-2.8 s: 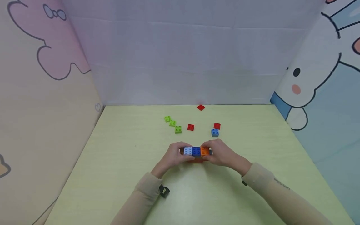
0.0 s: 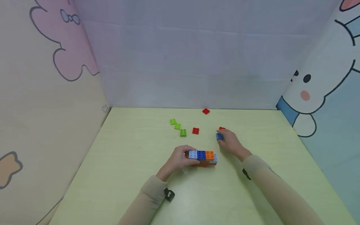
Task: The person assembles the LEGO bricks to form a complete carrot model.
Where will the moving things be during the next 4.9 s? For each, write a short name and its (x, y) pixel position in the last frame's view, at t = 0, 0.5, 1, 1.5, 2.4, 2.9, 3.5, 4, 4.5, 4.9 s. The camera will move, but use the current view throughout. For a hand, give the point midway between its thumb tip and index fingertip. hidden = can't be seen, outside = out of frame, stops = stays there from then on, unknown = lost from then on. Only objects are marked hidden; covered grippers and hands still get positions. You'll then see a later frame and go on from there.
medium blue square brick: (219, 137) (220, 137) (216, 135) (210, 139) (206, 150) stops
right hand: (216, 136) (217, 138) (213, 135) (207, 140) (203, 152) stops

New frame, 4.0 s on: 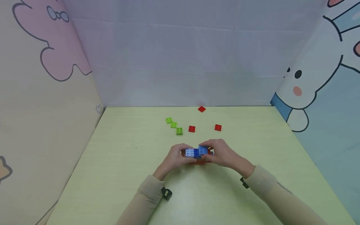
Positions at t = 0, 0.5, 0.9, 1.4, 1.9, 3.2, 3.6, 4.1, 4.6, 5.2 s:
left hand: (195, 155) (195, 155) (195, 155) (194, 155) (194, 155) (185, 139) (180, 130) (182, 130) (181, 131) (182, 134)

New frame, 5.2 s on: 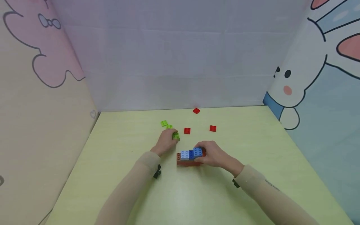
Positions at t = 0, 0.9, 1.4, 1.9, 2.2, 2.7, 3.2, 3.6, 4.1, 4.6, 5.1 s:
thick lime green square brick: (176, 136) (181, 138) (184, 145) (188, 151) stops
left hand: (177, 136) (183, 139) (186, 146) (190, 151) (190, 152) stops

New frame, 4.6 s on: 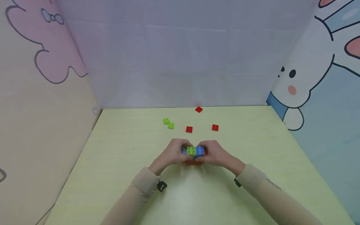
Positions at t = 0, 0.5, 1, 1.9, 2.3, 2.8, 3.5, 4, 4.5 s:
flat red square brick: (215, 128) (215, 128) (215, 128) (215, 128) (215, 128) (215, 131) (211, 131) (207, 137) (206, 145)
right hand: (195, 156) (195, 156) (196, 152) (216, 129) (213, 129) (213, 131) (207, 131) (204, 139) (204, 147)

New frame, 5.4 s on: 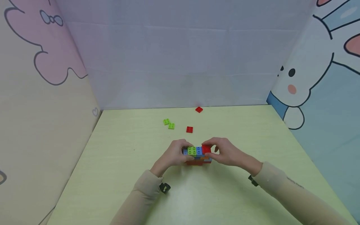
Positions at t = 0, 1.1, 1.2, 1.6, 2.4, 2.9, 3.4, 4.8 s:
left hand: (194, 154) (194, 154) (194, 154) (194, 154) (194, 154) (194, 154) (194, 153) (188, 131)

